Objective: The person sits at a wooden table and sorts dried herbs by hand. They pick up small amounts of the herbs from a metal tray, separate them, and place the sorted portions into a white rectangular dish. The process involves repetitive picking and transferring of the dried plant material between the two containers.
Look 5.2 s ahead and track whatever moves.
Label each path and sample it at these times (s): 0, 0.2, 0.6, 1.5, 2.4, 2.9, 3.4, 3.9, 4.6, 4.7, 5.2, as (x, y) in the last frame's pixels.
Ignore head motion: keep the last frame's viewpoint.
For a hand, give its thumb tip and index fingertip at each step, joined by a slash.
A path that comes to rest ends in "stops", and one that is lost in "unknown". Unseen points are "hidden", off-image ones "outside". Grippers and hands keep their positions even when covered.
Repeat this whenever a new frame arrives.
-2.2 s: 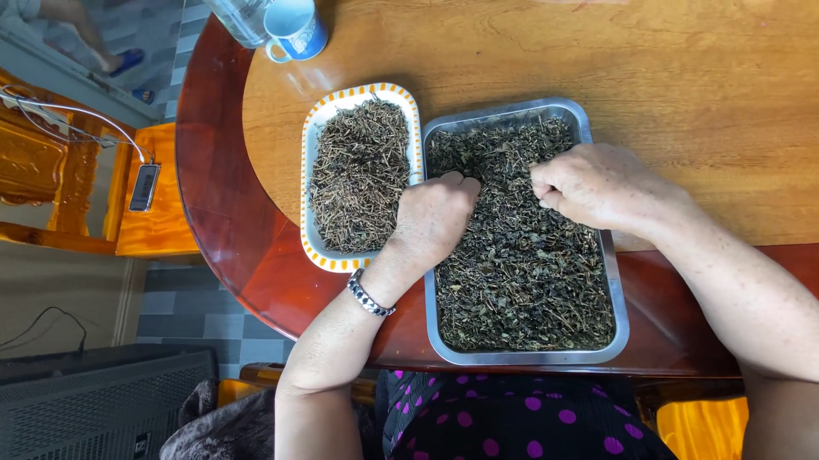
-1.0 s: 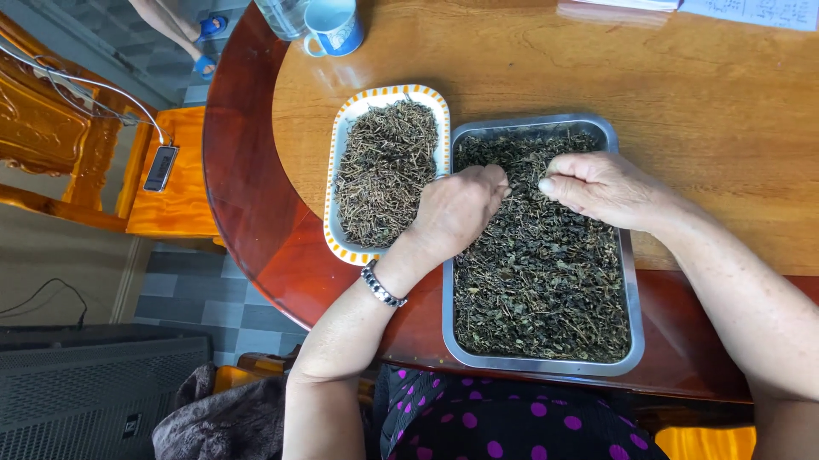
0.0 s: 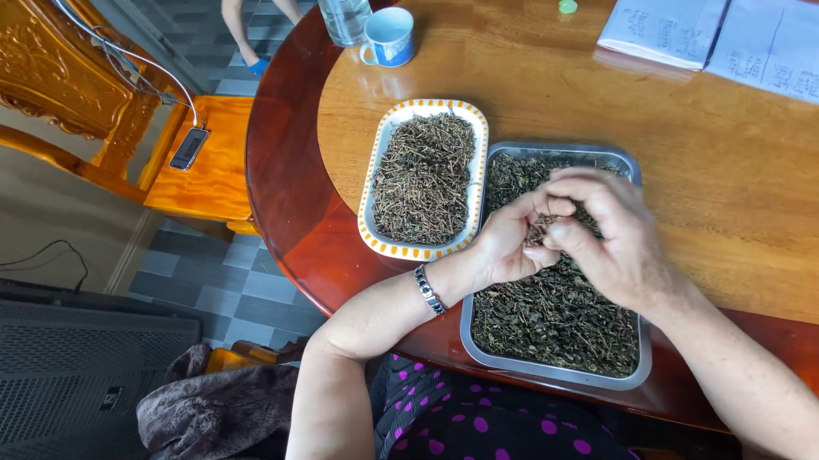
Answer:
small bunch of dried brown herb stems: (539, 231) (493, 179) hidden hidden hidden hidden hidden hidden hidden hidden hidden
left hand: (545, 188)/(570, 207) (488, 135)/(524, 153) (383, 81)/(432, 75) (522, 233)/(532, 202) (545, 213)/(569, 193) (534, 212)/(548, 212) (535, 219)/(542, 227) (540, 212)/(542, 216) (550, 208)/(556, 206) (547, 201)/(551, 197) (553, 219)/(562, 211)
right hand: (555, 220)/(547, 190) (587, 206)/(581, 186) (588, 210)/(580, 202) (603, 214)/(605, 190) (623, 206)/(585, 198) (589, 215)/(584, 212) (583, 223)/(579, 217) (570, 266)/(566, 261) (598, 230)/(598, 221) (597, 234)/(597, 222) (569, 250)/(563, 240)

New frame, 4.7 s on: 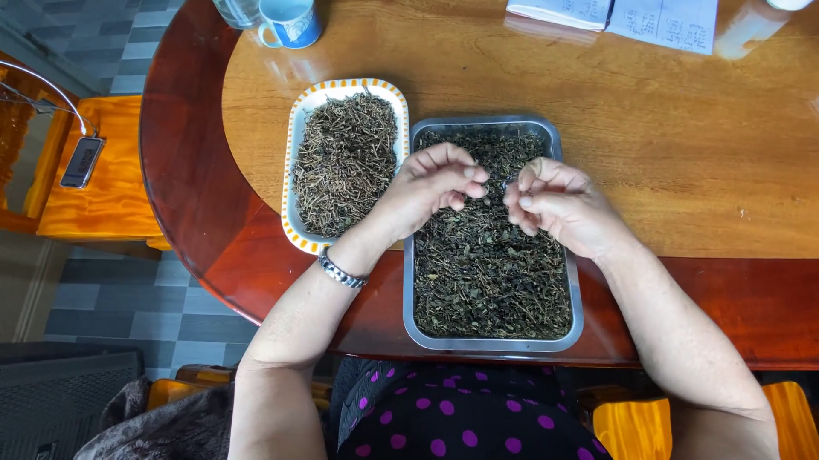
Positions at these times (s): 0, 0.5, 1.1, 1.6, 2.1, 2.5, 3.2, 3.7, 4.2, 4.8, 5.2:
left hand: (471, 174)/(474, 170) (479, 192)/(486, 183) (468, 216)/(465, 221) (478, 188)/(476, 193) (483, 204)/(489, 198) (476, 229)/(479, 220) (462, 166)/(471, 169) (489, 202)/(495, 196) (478, 236)/(476, 237) (478, 232)/(472, 234) (484, 211)/(484, 209)
right hand: (523, 202)/(522, 190) (500, 221)/(494, 211) (504, 208)/(497, 205) (508, 213)/(503, 209) (510, 212)/(507, 212) (513, 196)/(510, 204) (512, 201)/(504, 204) (507, 214)/(504, 217) (521, 190)/(521, 196) (500, 222)/(497, 216) (526, 192)/(514, 199)

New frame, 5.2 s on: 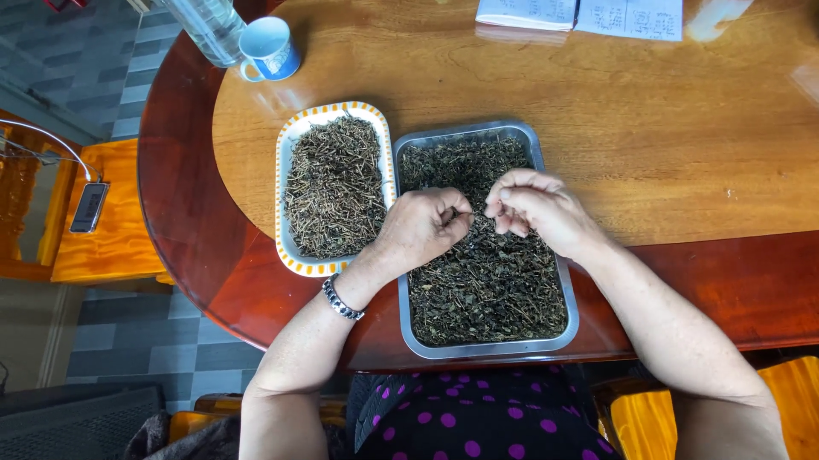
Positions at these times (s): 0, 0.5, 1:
left hand: (467, 217)/(467, 215) (465, 204)/(463, 207) (456, 195)/(458, 190)
right hand: (505, 194)/(495, 203) (488, 222)/(485, 218) (494, 196)/(494, 213)

